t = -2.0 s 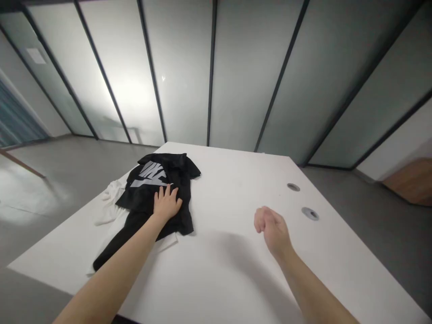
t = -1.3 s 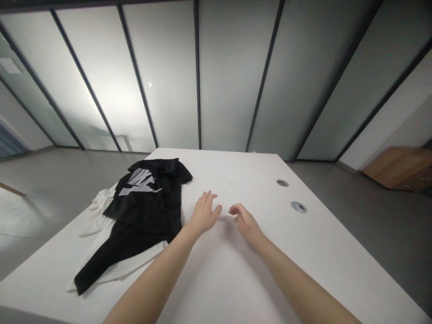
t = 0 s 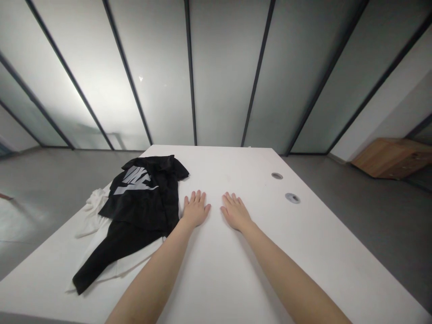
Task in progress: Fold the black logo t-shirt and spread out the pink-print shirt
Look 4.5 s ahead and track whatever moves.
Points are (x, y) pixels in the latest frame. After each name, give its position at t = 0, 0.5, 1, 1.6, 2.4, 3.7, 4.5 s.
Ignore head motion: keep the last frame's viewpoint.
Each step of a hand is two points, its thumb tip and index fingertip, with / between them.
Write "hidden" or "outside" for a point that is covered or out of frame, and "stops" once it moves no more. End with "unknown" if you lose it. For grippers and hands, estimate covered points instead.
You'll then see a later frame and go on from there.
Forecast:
black Nike logo t-shirt: (144, 193) (144, 193) (144, 193) (144, 193) (144, 193) (223, 233) (227, 258)
left hand: (208, 205)/(204, 194) (208, 205)/(204, 194) (208, 205)/(204, 194) (208, 205)/(204, 194) (183, 202)/(172, 199) (205, 210)/(206, 206) (205, 213)/(200, 225)
right hand: (222, 207)/(223, 196) (222, 207)/(223, 196) (222, 207)/(223, 196) (223, 207)/(223, 196) (225, 201)/(217, 201) (261, 209)/(253, 207) (246, 221)/(252, 223)

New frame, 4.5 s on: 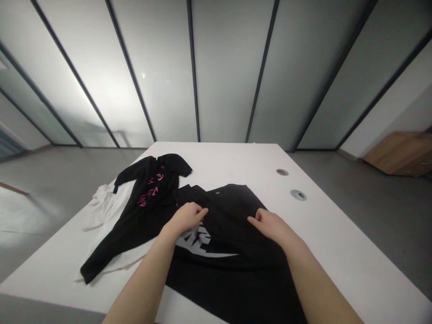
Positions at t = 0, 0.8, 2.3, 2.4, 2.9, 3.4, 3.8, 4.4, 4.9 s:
black Nike logo t-shirt: (228, 254) (232, 254) (228, 250) (227, 250) (228, 253) (230, 251) (228, 257) (229, 238) (228, 231)
left hand: (207, 209)/(202, 221) (191, 204)/(185, 208) (164, 195)/(163, 186) (164, 193)/(165, 185) (196, 202)/(194, 199) (187, 194)/(187, 195) (189, 216)/(189, 217) (205, 207)/(209, 200) (211, 220)/(208, 203)
right hand: (249, 217)/(255, 220) (301, 195)/(303, 190) (270, 200)/(277, 201) (268, 204)/(274, 205) (263, 209)/(256, 200) (273, 191)/(267, 187) (260, 211)/(261, 223) (244, 216)/(239, 207) (238, 215)/(241, 202)

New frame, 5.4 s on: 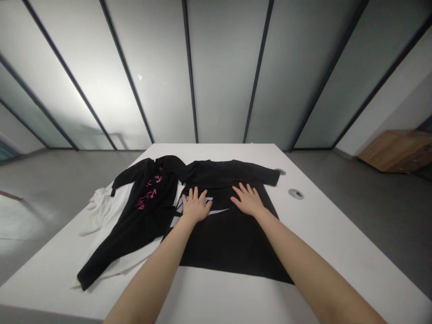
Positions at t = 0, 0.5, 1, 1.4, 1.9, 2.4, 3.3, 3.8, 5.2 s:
black Nike logo t-shirt: (226, 214) (223, 201) (228, 221) (231, 222) (233, 218) (230, 227) (224, 224) (226, 232) (223, 236)
black pink-print shirt: (144, 210) (144, 210) (144, 210) (137, 205) (134, 205) (139, 205) stops
left hand: (210, 202)/(205, 191) (208, 193)/(203, 184) (207, 215)/(203, 201) (167, 200)/(160, 194) (158, 202)/(157, 194) (209, 231)/(208, 222) (216, 196)/(214, 186) (203, 197)/(205, 194) (186, 194)/(182, 188)
right hand: (231, 197)/(233, 187) (233, 185)/(234, 182) (242, 199)/(244, 192) (246, 202)/(248, 193) (251, 200)/(255, 191) (238, 213)/(241, 198) (228, 194)/(232, 185) (250, 190)/(243, 191) (240, 200)/(243, 190)

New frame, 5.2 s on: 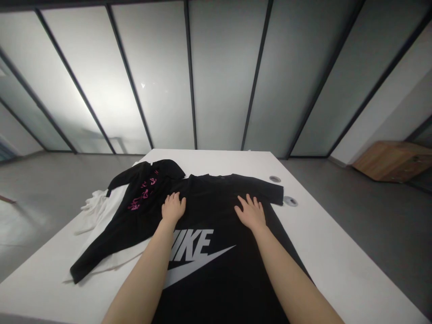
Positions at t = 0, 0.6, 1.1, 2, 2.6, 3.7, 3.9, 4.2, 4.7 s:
left hand: (183, 199)/(180, 194) (187, 197)/(183, 190) (207, 212)/(201, 198) (199, 204)/(198, 198) (180, 196)/(174, 194) (174, 188)/(178, 188) (174, 186)/(179, 185) (197, 192)/(201, 191) (192, 201)/(195, 194)
right hand: (236, 206)/(239, 197) (243, 202)/(242, 196) (228, 213)/(235, 201) (246, 195)/(250, 189) (253, 188)/(257, 185) (251, 191)/(254, 190) (252, 190)/(254, 190) (252, 190)/(255, 190) (238, 187)/(238, 187)

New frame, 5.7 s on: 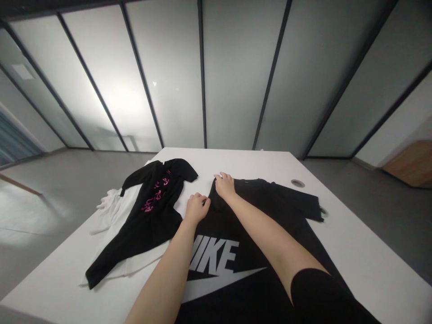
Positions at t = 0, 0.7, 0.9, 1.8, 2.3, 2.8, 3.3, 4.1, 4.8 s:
black Nike logo t-shirt: (246, 255) (246, 254) (245, 254) (248, 257) (249, 252) (248, 250) (247, 250) (251, 248) (239, 225)
right hand: (217, 182)/(214, 176) (213, 188)/(213, 184) (213, 191)/(215, 184) (219, 227)/(219, 211) (227, 216)/(228, 205) (211, 189)/(214, 183) (211, 186)/(212, 179) (225, 231)/(229, 215) (213, 203)/(217, 192)

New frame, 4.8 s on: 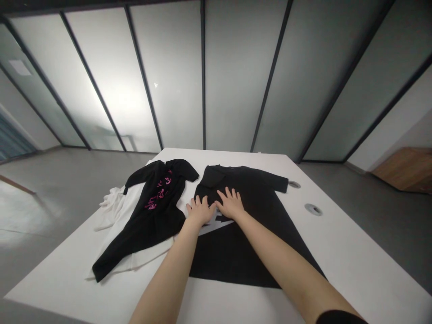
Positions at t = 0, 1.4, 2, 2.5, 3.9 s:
black Nike logo t-shirt: (240, 223) (243, 229) (245, 241) (247, 245) (243, 246)
left hand: (213, 204)/(206, 198) (236, 247)/(233, 227) (234, 246)/(228, 246) (235, 242)/(231, 244) (234, 243)/(234, 235)
right hand: (215, 202)/(219, 191) (270, 237)/(270, 244) (270, 227)/(263, 228) (276, 213)/(269, 213) (305, 202)/(303, 201)

